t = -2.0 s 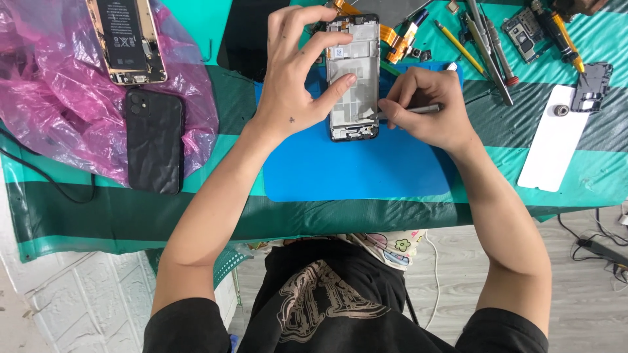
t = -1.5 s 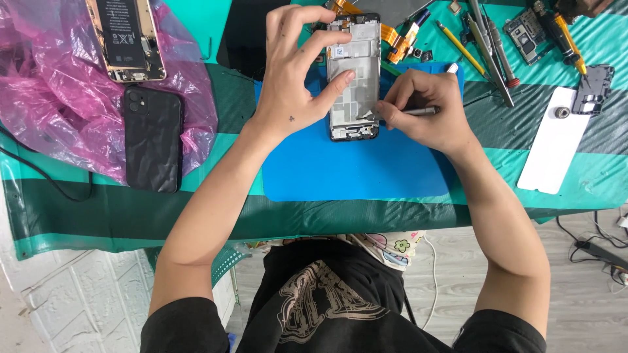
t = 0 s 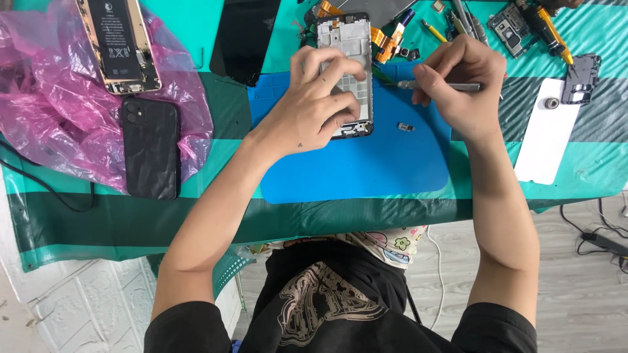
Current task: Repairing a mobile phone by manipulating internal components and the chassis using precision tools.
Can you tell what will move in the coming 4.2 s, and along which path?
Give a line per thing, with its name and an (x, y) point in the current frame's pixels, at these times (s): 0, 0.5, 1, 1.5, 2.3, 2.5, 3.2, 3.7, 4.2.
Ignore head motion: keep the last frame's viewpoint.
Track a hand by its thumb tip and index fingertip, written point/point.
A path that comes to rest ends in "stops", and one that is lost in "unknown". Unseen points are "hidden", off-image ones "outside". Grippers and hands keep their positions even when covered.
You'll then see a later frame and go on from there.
silver phone chassis with black rim: (345, 76) (345, 76) (344, 75) (342, 71) (334, 63) (335, 65) (337, 65) (336, 67) (334, 78)
silver precision knife: (435, 86) (427, 91) (425, 94) (426, 94) (424, 93) (424, 92) (423, 92) (395, 103) (388, 107)
left hand: (360, 111)/(348, 114) (362, 108)/(349, 107) (360, 124)/(343, 119) (358, 125)/(344, 116) (350, 119)/(343, 107) (348, 115)/(339, 110) (346, 114)/(334, 108) (335, 111)/(332, 108) (314, 82)/(333, 87)
right hand: (415, 68)/(436, 83) (408, 76)/(428, 87) (405, 79)/(424, 88) (405, 81)/(422, 88) (405, 80)/(420, 86) (406, 80)/(419, 86) (404, 80)/(417, 86) (382, 106)/(399, 101) (371, 108)/(377, 107)

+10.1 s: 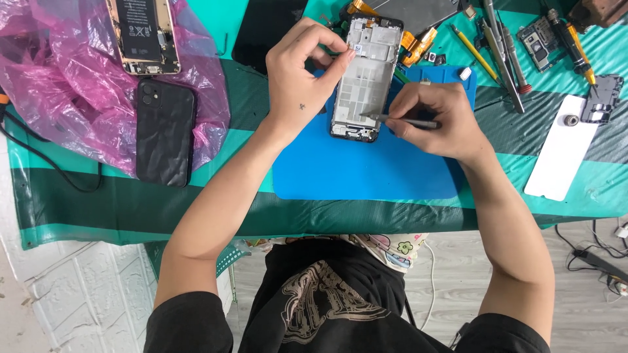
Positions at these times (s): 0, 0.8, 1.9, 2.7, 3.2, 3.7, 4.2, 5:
silver precision knife: (400, 121) (399, 120) (400, 122) (401, 123) (434, 100) (431, 103) (396, 121) (405, 113)
left hand: (352, 48)/(344, 54) (353, 48)/(344, 54) (353, 48)/(345, 54) (353, 48)/(345, 56) (372, 84)/(375, 74) (381, 95)/(377, 87) (327, 42)/(327, 32) (360, 60)/(350, 29)
right hand: (385, 121)/(393, 122) (386, 121)/(394, 123) (385, 123)/(392, 125) (386, 124)/(392, 125) (422, 100)/(426, 97) (421, 104)/(425, 100) (381, 122)/(383, 120) (392, 114)/(387, 112)

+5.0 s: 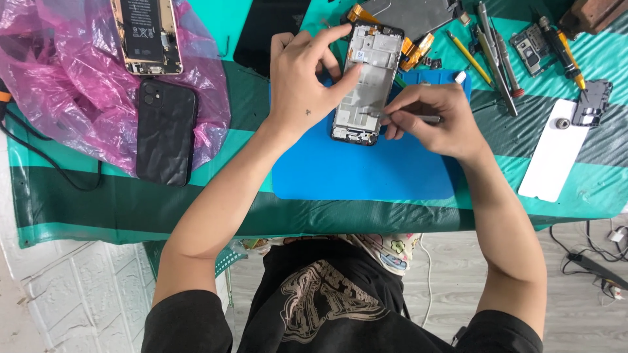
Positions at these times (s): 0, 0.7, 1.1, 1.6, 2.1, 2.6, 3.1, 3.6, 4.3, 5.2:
silver precision knife: (402, 116) (421, 114) (408, 118) stops
left hand: (359, 65)/(350, 34) (363, 71)/(357, 43) (372, 89)/(355, 41) stops
right hand: (389, 116)/(385, 115) (395, 105)/(409, 111) (380, 114)/(395, 116) (385, 106)/(397, 116) stops

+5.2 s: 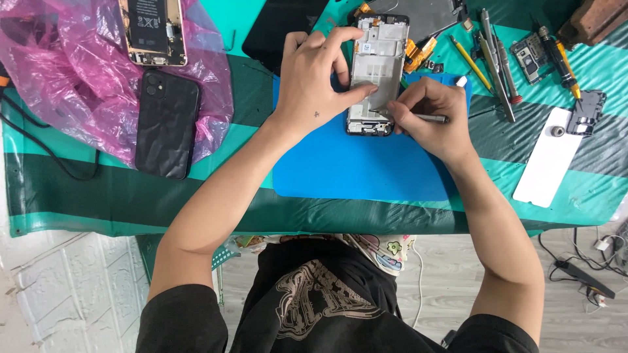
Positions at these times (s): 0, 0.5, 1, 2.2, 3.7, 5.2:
silver precision knife: (410, 115) (410, 115) (429, 107) (408, 113) (402, 114) (403, 113)
left hand: (376, 86)/(361, 40) (376, 85)/(361, 40) (375, 74)/(365, 48) (347, 50)/(347, 38) (356, 58)/(348, 31) (354, 57)/(348, 33)
right hand: (388, 106)/(399, 114) (387, 108)/(398, 115) (413, 89)/(422, 103) (388, 111)/(400, 111) (383, 116)/(387, 114) (383, 114)/(388, 110)

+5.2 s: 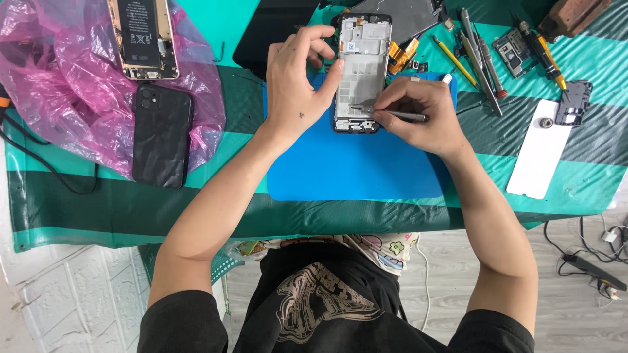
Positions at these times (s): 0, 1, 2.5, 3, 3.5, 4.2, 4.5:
silver phone chassis with black rim: (361, 74) (362, 75) (360, 45) (369, 106) (341, 41) (362, 59) (368, 61)
silver precision knife: (391, 112) (391, 114) (431, 93) (495, 79) (462, 92) (420, 112) (413, 111)
left hand: (340, 60)/(333, 37) (342, 61)/(336, 41) (339, 65)/(331, 24) (365, 114)/(360, 95) (317, 61)/(307, 24) (340, 77)/(336, 37) (343, 80)/(340, 41)
right hand: (372, 114)/(376, 109) (371, 115)/(375, 115) (411, 87)/(426, 86) (475, 61)/(488, 67) (442, 87)/(459, 81) (397, 112)/(412, 108) (395, 109)/(408, 108)

